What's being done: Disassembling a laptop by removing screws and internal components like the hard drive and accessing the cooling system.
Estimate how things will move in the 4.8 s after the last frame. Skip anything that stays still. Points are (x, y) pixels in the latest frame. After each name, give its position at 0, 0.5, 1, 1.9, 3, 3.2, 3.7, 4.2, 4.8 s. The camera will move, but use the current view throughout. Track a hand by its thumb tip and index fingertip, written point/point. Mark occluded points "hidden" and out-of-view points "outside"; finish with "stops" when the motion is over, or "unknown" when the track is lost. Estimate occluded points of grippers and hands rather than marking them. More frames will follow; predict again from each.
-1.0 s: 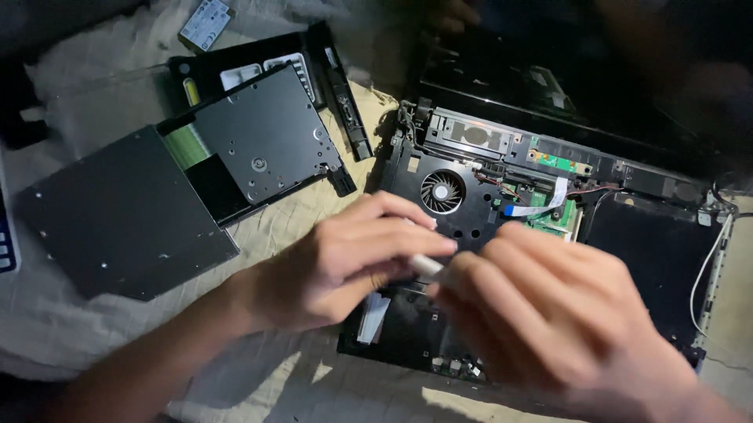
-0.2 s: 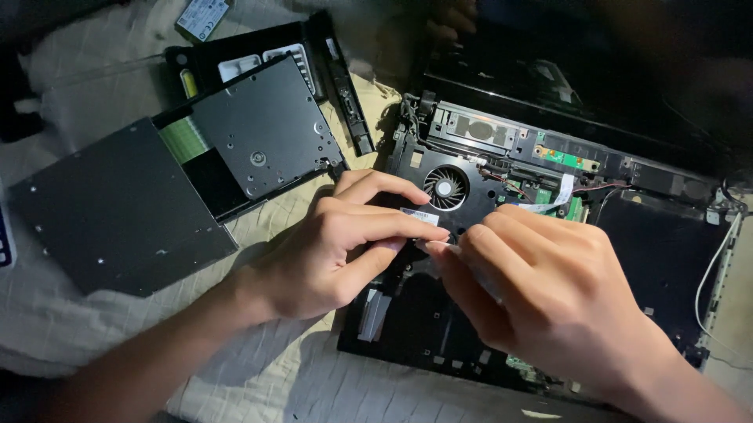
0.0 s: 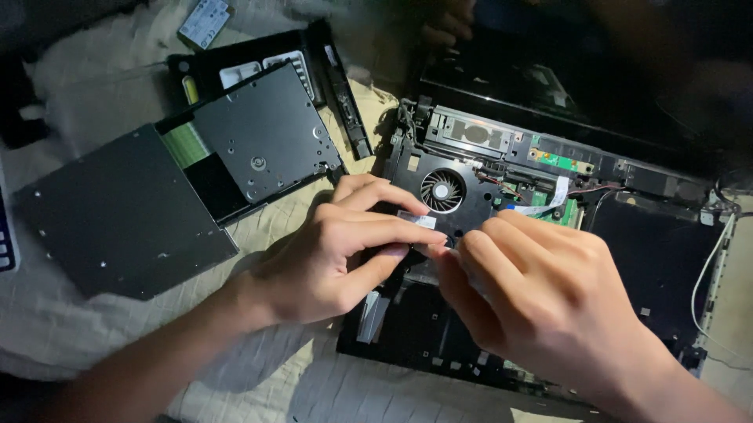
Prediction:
small white-handled screwdriver: (466, 266) (435, 245) hidden hidden hidden hidden hidden hidden hidden
left hand: (402, 246)/(437, 246) (411, 253)/(439, 237) (420, 259)/(427, 260) (436, 256)/(433, 256) (444, 276)/(448, 243) (438, 258)/(427, 257) (437, 251)/(445, 250) (444, 254)/(433, 251) (448, 267)/(438, 251)
right hand: (440, 249)/(493, 286) (425, 250)/(479, 277) (413, 269)/(459, 276) (433, 294)/(433, 255) (435, 308)/(435, 296) (454, 313)/(437, 290) (455, 309)/(439, 294) (455, 308)/(457, 298) (455, 303)/(451, 281)

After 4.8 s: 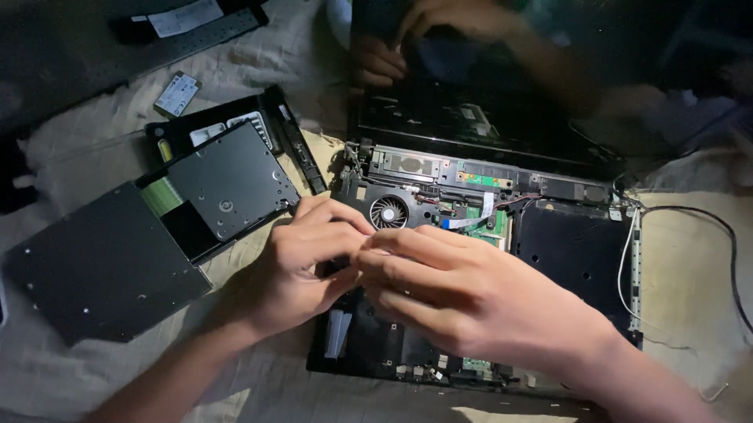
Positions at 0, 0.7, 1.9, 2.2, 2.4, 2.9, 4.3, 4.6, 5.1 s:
small white-handled screwdriver: hidden (355, 252) (384, 260) (377, 264) (373, 267) (362, 273) hidden (381, 255) hidden
left hand: (381, 277)/(373, 265) (388, 273)/(372, 251) (369, 280)/(386, 277) (378, 289)/(377, 273) (360, 268)/(377, 279) (370, 280)/(388, 263) (365, 250)/(366, 272) (374, 257)/(393, 262) (379, 280)/(371, 274)
right hand: (374, 300)/(372, 284) (398, 295)/(359, 262) (375, 294)/(368, 276) (364, 279)/(395, 282) (368, 274)/(385, 268) (359, 305)/(376, 298) (388, 277)/(404, 297) (381, 275)/(402, 279) (375, 277)/(401, 291)

